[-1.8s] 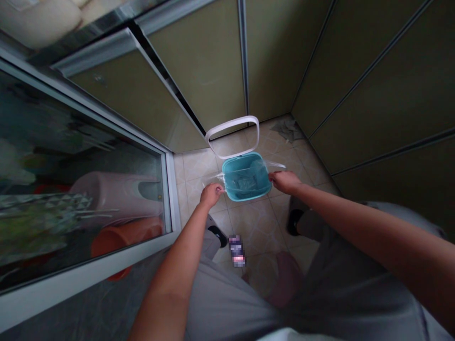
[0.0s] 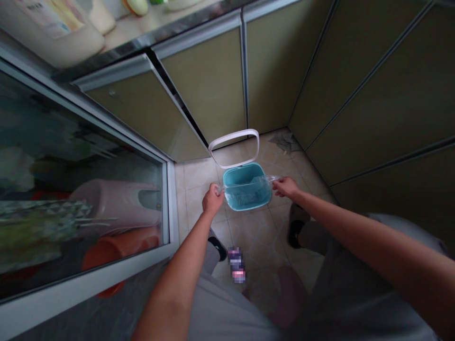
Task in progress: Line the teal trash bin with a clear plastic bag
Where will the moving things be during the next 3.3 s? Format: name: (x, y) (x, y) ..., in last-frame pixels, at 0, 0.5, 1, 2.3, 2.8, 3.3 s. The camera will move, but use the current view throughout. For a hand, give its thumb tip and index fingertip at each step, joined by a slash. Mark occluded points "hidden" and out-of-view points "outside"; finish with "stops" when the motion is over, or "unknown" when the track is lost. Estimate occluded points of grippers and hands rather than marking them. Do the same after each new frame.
left hand: (223, 192)/(219, 188) (221, 186)/(222, 187) (219, 182)/(220, 184) (226, 171)/(227, 173) (230, 173)/(229, 175) (224, 169)/(224, 170)
right hand: (273, 184)/(274, 188) (268, 179)/(268, 176) (268, 177)/(266, 174) (263, 170)/(264, 174) (261, 171)/(262, 175) (267, 172)/(266, 173)

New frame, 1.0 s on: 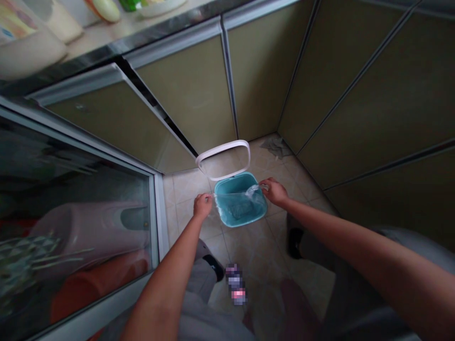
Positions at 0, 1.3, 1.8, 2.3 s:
left hand: (210, 196)/(211, 198) (218, 183)/(218, 185) (221, 185)/(221, 186) (215, 181)/(215, 182)
right hand: (262, 188)/(259, 185) (256, 179)/(257, 184) (253, 180)/(256, 184) (260, 181)/(260, 182)

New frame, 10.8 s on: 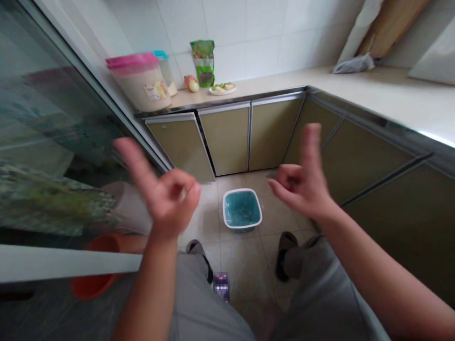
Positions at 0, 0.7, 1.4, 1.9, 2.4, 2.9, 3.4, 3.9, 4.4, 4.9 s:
white hinged bin rim: (242, 208) (242, 208) (242, 208) (238, 206) (234, 203) (229, 189) (234, 174) stops
left hand: (204, 184)/(136, 139) (222, 175)/(213, 156) (226, 235)/(227, 226) (229, 243)/(231, 233) (229, 245)/(232, 226) (225, 240)/(229, 224) (223, 239)/(229, 224) (224, 225)/(227, 219) (221, 213)/(220, 211) (222, 208)/(222, 211)

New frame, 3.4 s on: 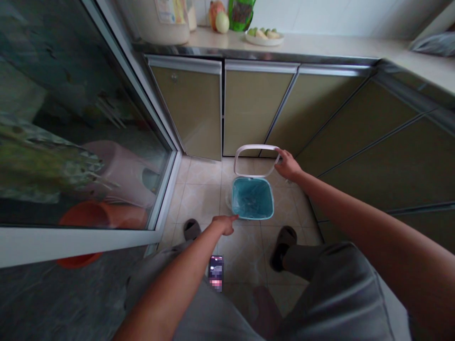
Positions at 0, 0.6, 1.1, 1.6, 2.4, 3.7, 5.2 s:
clear plastic bag: (252, 198) (252, 198) (251, 198) (249, 200) (255, 198) (303, 236) (249, 234)
left hand: (231, 233)/(238, 216) (234, 217)/(237, 210) (229, 202)/(227, 198) (230, 196)/(229, 198) unknown
right hand: (276, 166)/(274, 149) (275, 167)/(275, 149) (286, 193)/(286, 188) (275, 196)/(273, 198) (294, 192)/(295, 193) outside/(426, 252) (292, 217)/(293, 220)

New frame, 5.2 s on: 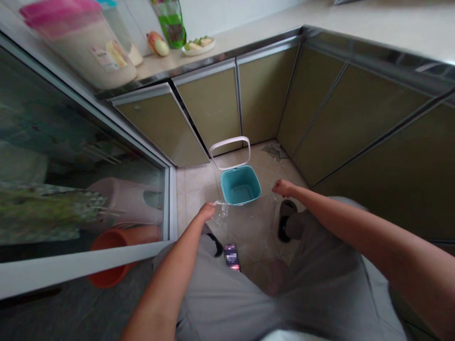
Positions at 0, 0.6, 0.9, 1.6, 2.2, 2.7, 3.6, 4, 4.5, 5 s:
white hinged bin rim: (230, 153) (230, 153) (229, 153) (237, 179) (239, 186) stops
left hand: (218, 207)/(219, 206) (221, 193)/(219, 187) (229, 203)/(228, 196) (264, 219)/(262, 204) (265, 224)/(266, 217) (226, 213)/(216, 223) (147, 146)/(176, 161) (176, 137)/(193, 153) (211, 191)/(205, 195) (214, 201)/(212, 201)
right hand: (273, 191)/(275, 193) (258, 158)/(260, 152) (242, 144)/(240, 134) (255, 187)/(252, 184) (264, 198)/(260, 194) (277, 212)/(287, 219) (300, 105)/(282, 143) (259, 114)/(256, 138) (254, 178)/(264, 184) (247, 190)/(251, 193)

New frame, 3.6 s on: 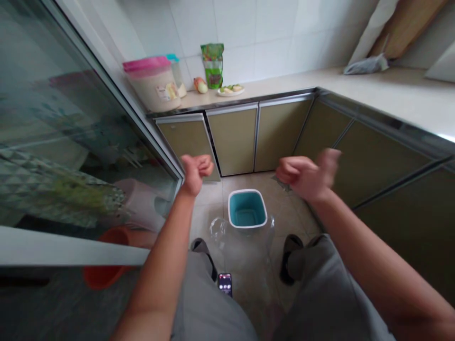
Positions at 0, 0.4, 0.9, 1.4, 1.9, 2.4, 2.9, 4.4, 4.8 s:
white hinged bin rim: (247, 208) (247, 208) (247, 208) (247, 208) (247, 208) (246, 207) (245, 202) (241, 177) (242, 176)
left hand: (193, 162)/(204, 175) (204, 155)/(214, 170) (220, 207)/(214, 209) (220, 217)/(219, 217) (220, 226)/(224, 225) (219, 227)/(223, 224) (219, 227)/(223, 221) stops
right hand: (308, 150)/(292, 175) (275, 148)/(269, 166) (263, 202)/(272, 210) (254, 212)/(257, 216) (252, 229)/(249, 226) (253, 230)/(249, 225) (252, 217)/(249, 214) (245, 173)/(242, 162) (247, 173)/(244, 160)

